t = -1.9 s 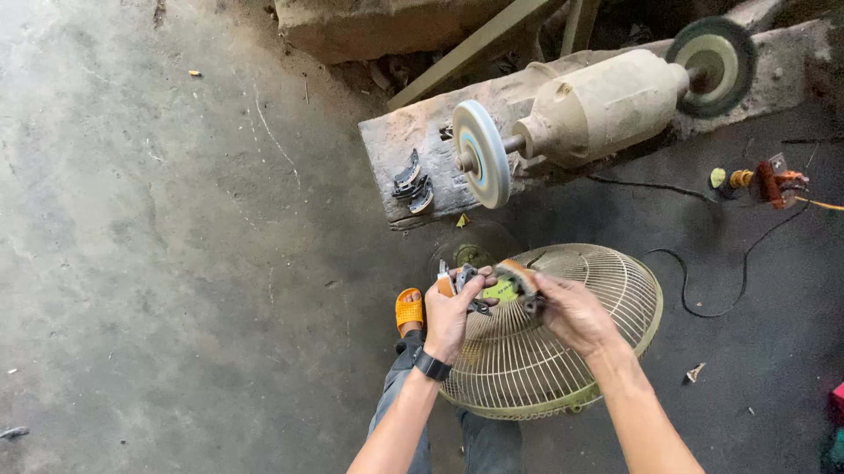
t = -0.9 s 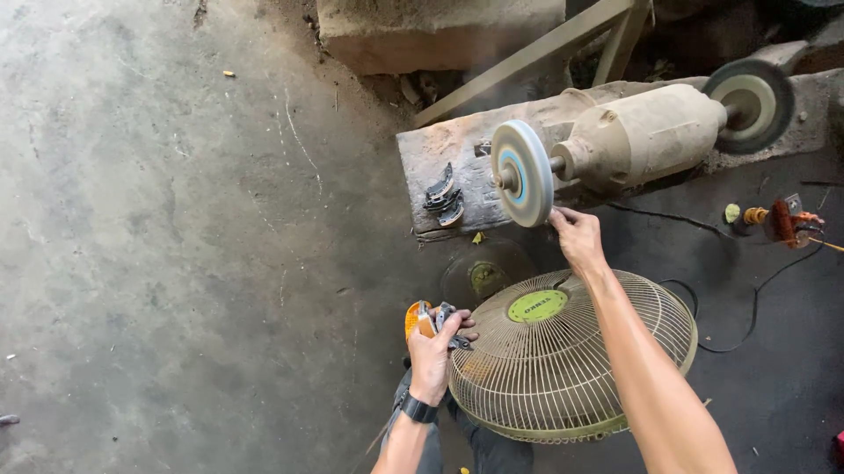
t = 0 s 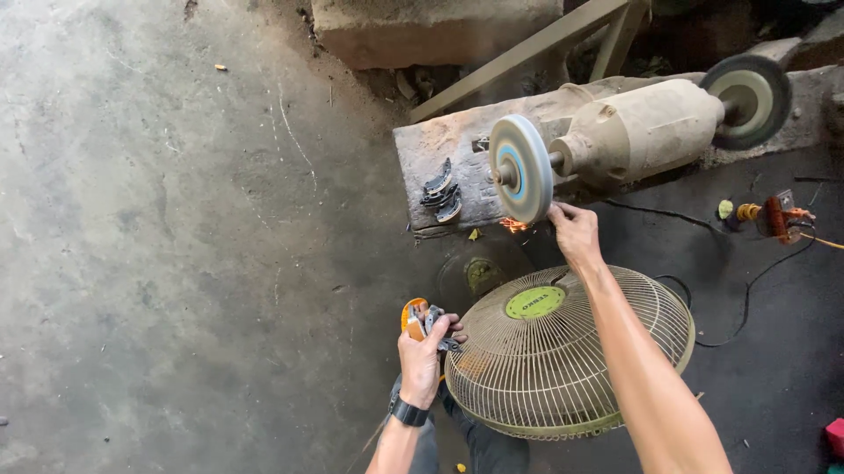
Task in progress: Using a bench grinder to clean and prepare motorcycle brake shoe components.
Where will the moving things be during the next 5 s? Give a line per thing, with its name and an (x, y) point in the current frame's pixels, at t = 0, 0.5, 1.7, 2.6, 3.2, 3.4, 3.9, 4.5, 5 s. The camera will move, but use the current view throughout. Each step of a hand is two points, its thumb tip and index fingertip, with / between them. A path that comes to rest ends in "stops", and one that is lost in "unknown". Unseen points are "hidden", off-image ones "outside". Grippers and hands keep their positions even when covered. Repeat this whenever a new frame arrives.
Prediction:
bunch of curved brake shoes: (433, 325) (429, 328) (457, 309) (484, 321) (457, 329) (444, 328) (443, 331) (440, 334) (480, 347)
orange-lined brake shoe: (551, 215) (554, 214) (559, 230) (567, 320) hidden hidden hidden hidden hidden
orange-lined brake shoe: hidden hidden hidden hidden (549, 214) (552, 215) (557, 213) (558, 210) (565, 267)
left hand: (443, 318)/(444, 314) (438, 320)/(442, 316) (462, 317)/(465, 290) (503, 323)/(495, 310) (469, 324)/(472, 310) (454, 322)/(458, 307) (454, 325)/(458, 309) (456, 333)/(454, 314) (501, 344)/(486, 329)
right hand: (547, 205)/(547, 201) (554, 204)/(550, 197) (570, 227)/(565, 218) (580, 337)/(575, 315) (544, 205)/(540, 202) (547, 204)/(540, 201) (550, 202)/(543, 207) (559, 197)/(551, 196) (590, 263)/(569, 256)

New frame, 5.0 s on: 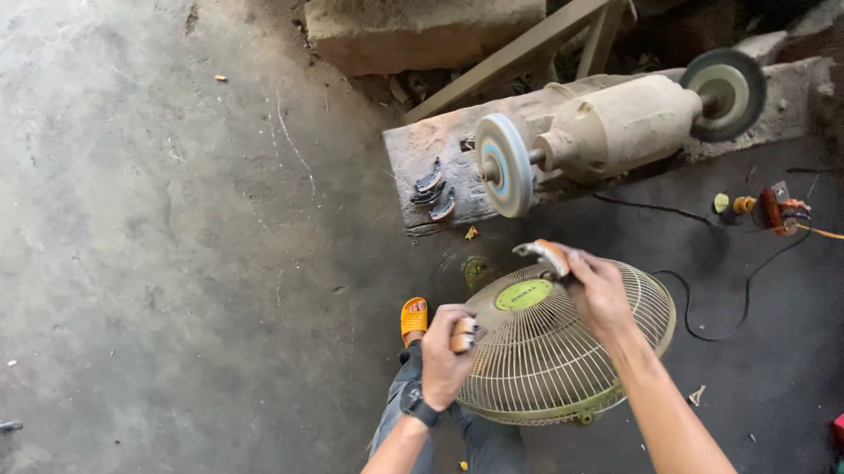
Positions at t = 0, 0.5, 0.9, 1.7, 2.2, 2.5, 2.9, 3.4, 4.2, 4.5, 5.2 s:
bunch of curved brake shoes: (463, 334) (503, 313) (489, 298) (443, 316) (433, 316) (435, 319) (437, 322) (432, 318) (369, 348) (367, 378) (347, 349)
orange-lined brake shoe: (547, 257) (541, 304) (526, 301) (533, 210) (539, 208) (540, 209) (551, 224) (539, 211) hidden hidden hidden
left hand: (484, 332)/(469, 316) (526, 309)/(512, 295) (508, 288)/(501, 288) (457, 305)/(453, 301) (445, 306)/(442, 302) (447, 307)/(444, 303) (450, 311)/(450, 306) (443, 311)/(443, 302) (362, 334)/(378, 315) (358, 361)/(372, 344) (357, 344)/(349, 319)
right hand: (570, 253)/(550, 246) (559, 307)/(548, 299) (545, 301)/(529, 296) (528, 202)/(528, 196) (533, 200)/(534, 197) (542, 205)/(539, 196) (563, 221)/(552, 211) (538, 201)/(536, 195) (454, 204)/(466, 209) (458, 212)/(467, 217) (412, 184)/(430, 175)

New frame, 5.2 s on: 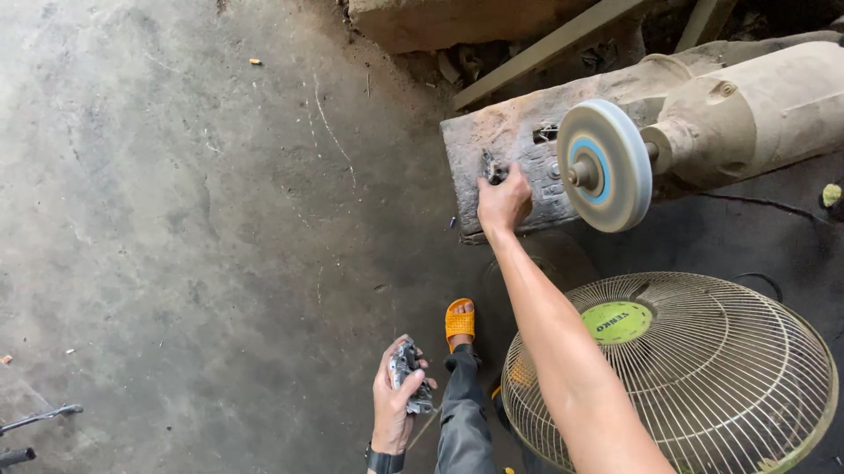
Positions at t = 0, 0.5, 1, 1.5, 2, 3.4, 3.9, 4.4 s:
bunch of curved brake shoes: (409, 375) (405, 297) (487, 169) stops
bunch of curved brake shoes: (497, 172) (487, 280) (540, 404) (556, 349) (553, 362) (504, 332) (488, 335) (491, 338)
orange-lined brake shoe: hidden hidden hidden hidden (593, 362) (618, 213) stops
left hand: (421, 372)/(408, 337) (421, 303)/(399, 283) (474, 183)/(475, 144) (525, 309)/(571, 315) (571, 348)/(567, 335) (518, 317)/(520, 310) (503, 320)/(504, 311) (508, 323)/(510, 315)
right hand: (478, 179)/(500, 169) (482, 269)/(483, 268) (530, 403)/(549, 395) (537, 353)/(555, 325) (599, 382)/(604, 328) (616, 201)/(606, 199) (625, 196)/(612, 198) (623, 194)/(609, 195)

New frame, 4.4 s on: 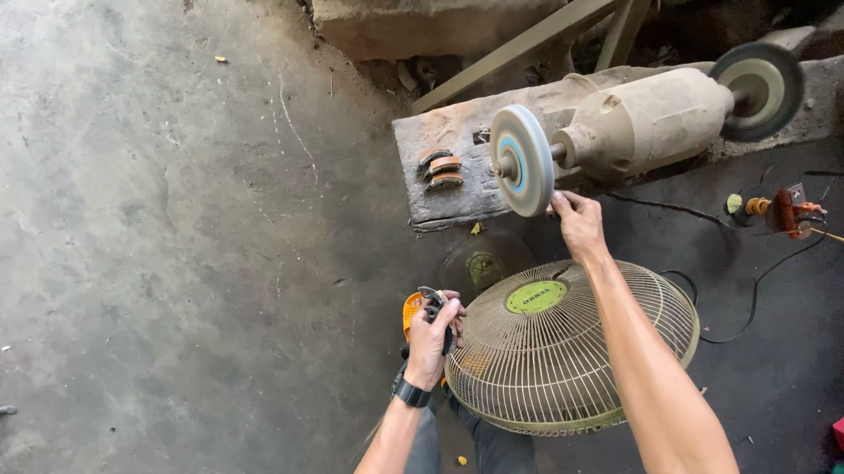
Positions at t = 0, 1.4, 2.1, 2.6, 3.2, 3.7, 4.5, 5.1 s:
bunch of curved brake shoes: (438, 315) (474, 327) (486, 281) (472, 281) (455, 299) (457, 298) (483, 304) (500, 321)
orange-lined brake shoe: (554, 205) (563, 241) (542, 293) (572, 255) (553, 206) (558, 205) (566, 284) (524, 299)
left hand: (453, 302)/(457, 296) (499, 319)/(484, 308) (522, 284)/(514, 276) (501, 283)/(493, 277) (459, 292)/(459, 283) (467, 298)/(462, 286) (482, 301)/(485, 292) (519, 311)/(523, 296)
right hand: (555, 193)/(545, 195) (585, 234)/(563, 227) (563, 294)/(543, 300) (589, 251)/(572, 254) (549, 198)/(547, 195) (560, 198)/(556, 190) (588, 280)/(566, 268) (526, 327)/(534, 296)

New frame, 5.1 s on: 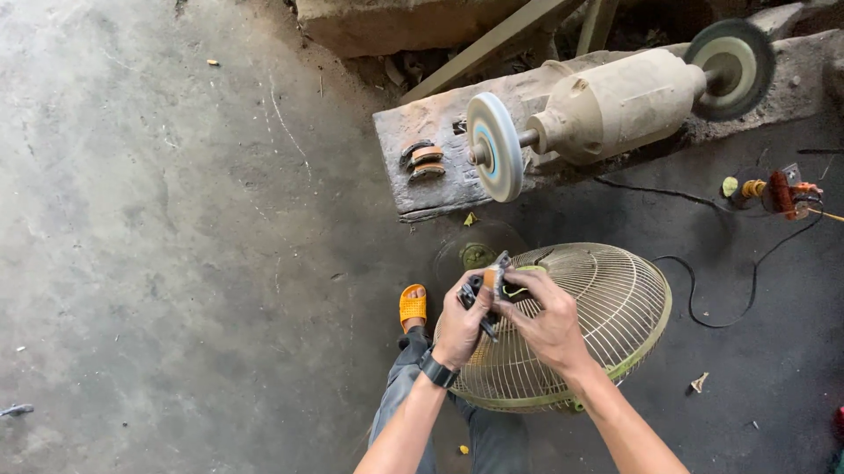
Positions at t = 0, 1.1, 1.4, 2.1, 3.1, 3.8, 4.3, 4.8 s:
bunch of curved brake shoes: (475, 300) (421, 302) (421, 303) (412, 303) (418, 304) (418, 310) (442, 298) (507, 302)
orange-lined brake shoe: hidden (531, 190) (533, 196) (539, 193) (537, 189) (534, 187) (540, 202) (534, 288)
left hand: (492, 289)/(498, 276) (407, 274)/(427, 276) (410, 275)/(427, 276) (427, 288)/(423, 275) (432, 290)/(430, 285) (430, 296)/(427, 292) (471, 298)/(459, 284) (533, 299)/(527, 279)
right hand: (498, 304)/(506, 274) (527, 182)/(522, 181) (538, 185)/(531, 186) (546, 185)/(537, 180) (541, 180)/(532, 174) (537, 178)/(530, 174) (552, 197)/(545, 190) (549, 282)/(536, 276)

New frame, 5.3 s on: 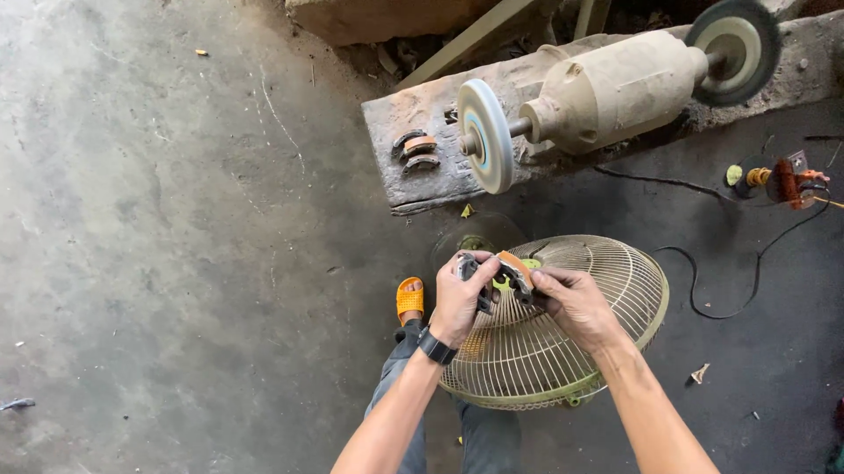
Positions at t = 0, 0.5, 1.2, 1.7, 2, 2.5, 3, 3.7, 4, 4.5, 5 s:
bunch of curved brake shoes: (473, 279) (432, 282) (423, 286) (426, 295) (427, 294) (445, 273) (473, 296) (431, 296) (421, 295) stops
orange-lined brake shoe: (517, 275) (526, 185) (532, 188) (539, 194) (545, 195) (500, 252) (500, 274) hidden hidden hidden hidden
left hand: (493, 263)/(491, 258) (436, 262)/(441, 264) (420, 277)/(425, 266) (425, 289)/(428, 276) (423, 287)/(427, 276) (413, 262)/(446, 254) (488, 295)/(493, 264) (438, 285)/(449, 269) (428, 285)/(437, 268) stops
right hand: (539, 275)/(523, 271) (531, 185)/(529, 175) (531, 177)/(524, 172) (547, 189)/(538, 180) (556, 189)/(543, 179) (510, 264)/(507, 240) (504, 299)/(509, 276) (531, 172)/(527, 164) (531, 176)/(525, 169) stops

